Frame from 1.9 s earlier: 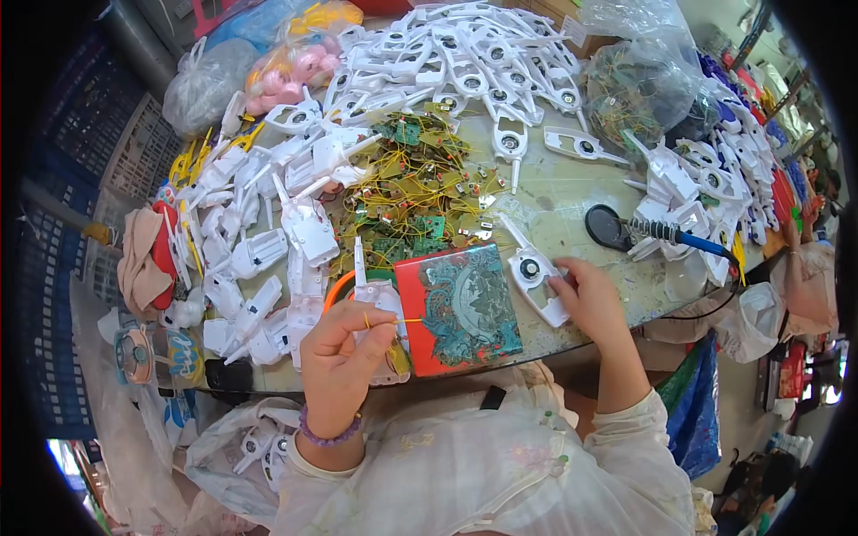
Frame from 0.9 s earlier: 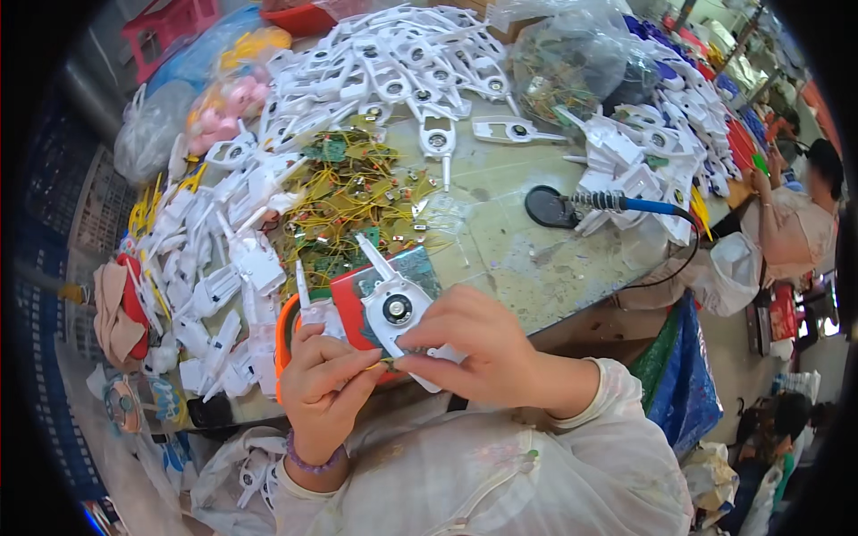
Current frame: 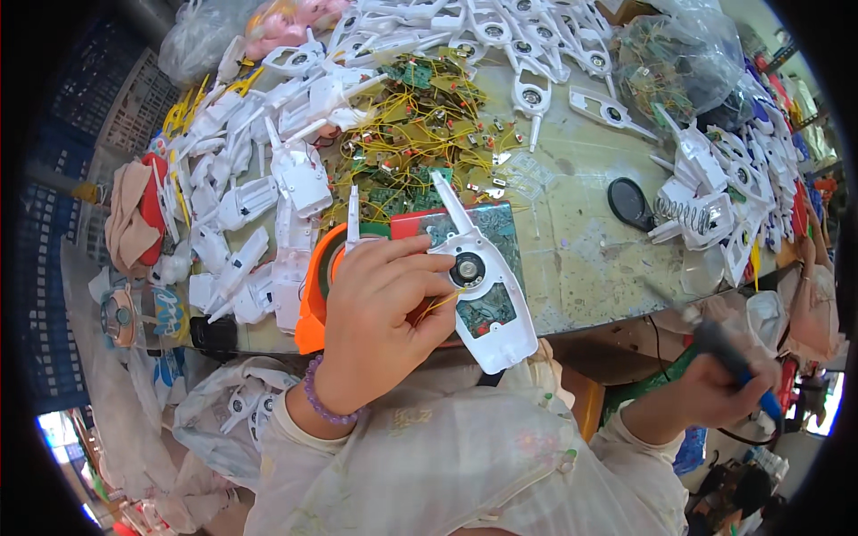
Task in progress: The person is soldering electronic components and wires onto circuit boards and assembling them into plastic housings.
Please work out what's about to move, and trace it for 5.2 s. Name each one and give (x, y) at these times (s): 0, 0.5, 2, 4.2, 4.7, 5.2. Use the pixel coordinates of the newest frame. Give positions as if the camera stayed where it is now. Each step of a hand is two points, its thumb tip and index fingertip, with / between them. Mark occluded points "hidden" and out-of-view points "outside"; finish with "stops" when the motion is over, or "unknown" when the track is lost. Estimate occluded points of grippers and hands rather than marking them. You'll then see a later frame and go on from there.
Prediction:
blue-handled soldering iron: (724, 351) (591, 370) (625, 348) (602, 349) (605, 350) (598, 347)
left hand: (441, 300)/(438, 289) (450, 298)/(444, 293) (452, 302)/(446, 289) (454, 302)/(457, 297) stops
right hand: (758, 378)/(751, 369) (623, 440)/(632, 388) (684, 396)/(670, 362) (629, 398)/(633, 359) (637, 409)/(639, 368) (630, 412)/(632, 365)

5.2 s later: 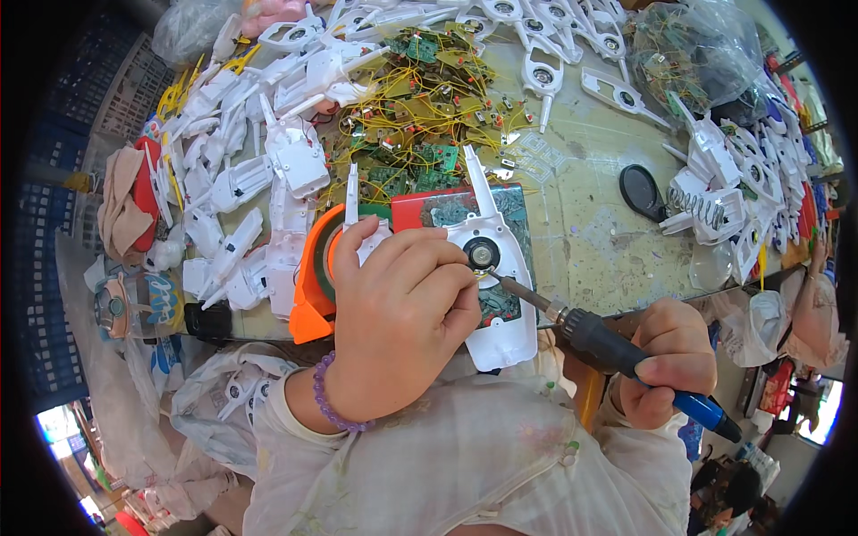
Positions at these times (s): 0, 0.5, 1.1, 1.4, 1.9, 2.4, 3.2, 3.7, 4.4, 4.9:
white front housing with speaker: (489, 276) (488, 276) (487, 277) (487, 277) (487, 277) (478, 273) (340, 252) (348, 247) (326, 280) (219, 424)
white back housing with antenna: (371, 239) (371, 239) (371, 239) (371, 239) (365, 280) (362, 275) (343, 251) (343, 260) (341, 294) (222, 434)
circuit board with yellow wires: hidden hidden hidden (398, 321) (391, 322) (391, 329) (356, 268) (354, 273) (315, 285) hidden
blue-handled soldering iron: (617, 350) (640, 346) (771, 293) (737, 227) (709, 187) stops
right hand: (642, 416)/(645, 365) (681, 408)/(681, 361) (794, 299)/(788, 297) (758, 231)/(750, 229) (712, 177)/(712, 180) (475, 354)/(495, 306) (386, 349)/(345, 321) (413, 388)/(370, 365) (508, 316)/(502, 293) (513, 316)/(509, 293)

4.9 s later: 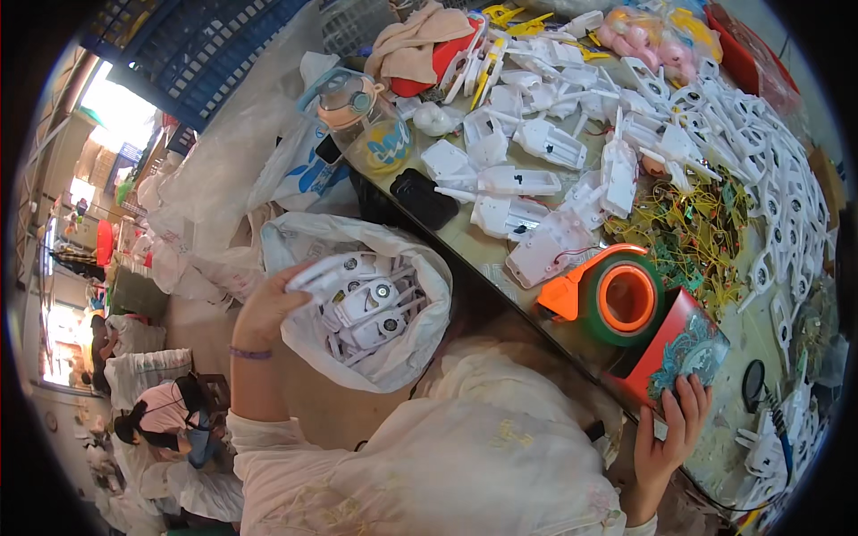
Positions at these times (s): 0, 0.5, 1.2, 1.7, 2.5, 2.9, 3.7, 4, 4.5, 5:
white front housing with speaker: (326, 275) (376, 300) hidden hidden hidden hidden hidden hidden hidden hidden
white back housing with antenna: (322, 284) (376, 308) hidden hidden hidden hidden hidden hidden hidden hidden
white back housing with antenna: (550, 142) (550, 142) (549, 149) (632, 233) (642, 303) (654, 292) stops
white front housing with speaker: (760, 272) (760, 272) (760, 272) (760, 272) (760, 272) (759, 274) (760, 274) (749, 319) (710, 390) (731, 390)
circuit board with yellow wires: hidden hidden hidden hidden (733, 198) (733, 198) (733, 198) (733, 198) (729, 203) (771, 230)
left hand: (314, 298)/(321, 265) (396, 332)/(409, 303) (536, 160)/(558, 130) (611, 283)/(644, 194) (560, 335)/(599, 312) (612, 301)/(641, 278) (676, 239)/(697, 223) (703, 197)/(710, 192) (710, 204)/(718, 193) (765, 197)/(760, 202)
right hand: (648, 409)/(665, 393) (637, 410)/(653, 395) (627, 406)/(645, 393) (671, 380)/(708, 354) (673, 310)/(676, 293) (736, 308)/(737, 305) (747, 300)/(747, 305) (734, 359)/(735, 373) (701, 435)/(712, 435) (728, 388)/(742, 382)

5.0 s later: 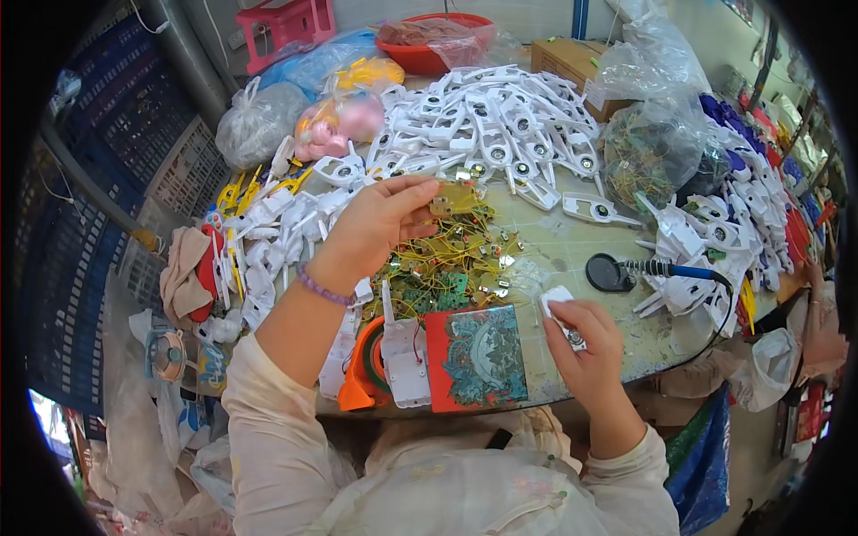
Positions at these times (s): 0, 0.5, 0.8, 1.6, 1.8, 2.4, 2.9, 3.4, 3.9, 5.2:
blue-handled soldering iron: (672, 269) (672, 269) (672, 269) (672, 269) (672, 269) (672, 269) (672, 269) (672, 269) (688, 271) (538, 431)
circuit board with yellow wires: (453, 201) (463, 292) (488, 311) (469, 336) (464, 342) (455, 336) (466, 345) stops
left hand: (430, 184)/(441, 185) (461, 345)/(467, 310) (392, 343)/(387, 322) (432, 357)/(430, 345) (434, 358)/(432, 347) (436, 361)/(436, 354) (438, 373)/(440, 359) (441, 380)/(443, 368) (445, 374)/(446, 364) (443, 386)/(441, 372)
right hand: (549, 325)/(554, 310) (480, 330)/(497, 281) (516, 313)/(510, 278) (488, 336)/(482, 318) (482, 346)/(476, 326) (458, 359)/(455, 345) (483, 359)/(484, 332) (607, 316)/(618, 305) (701, 263)/(697, 265) (551, 476)/(564, 455)

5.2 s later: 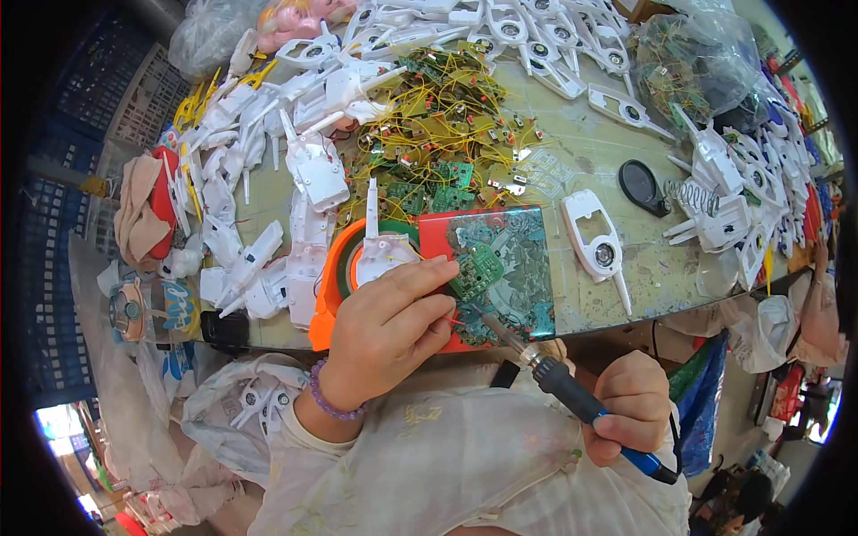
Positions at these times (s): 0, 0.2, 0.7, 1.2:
blue-handled soldering iron: (574, 395) (568, 393) (563, 387) (558, 388)

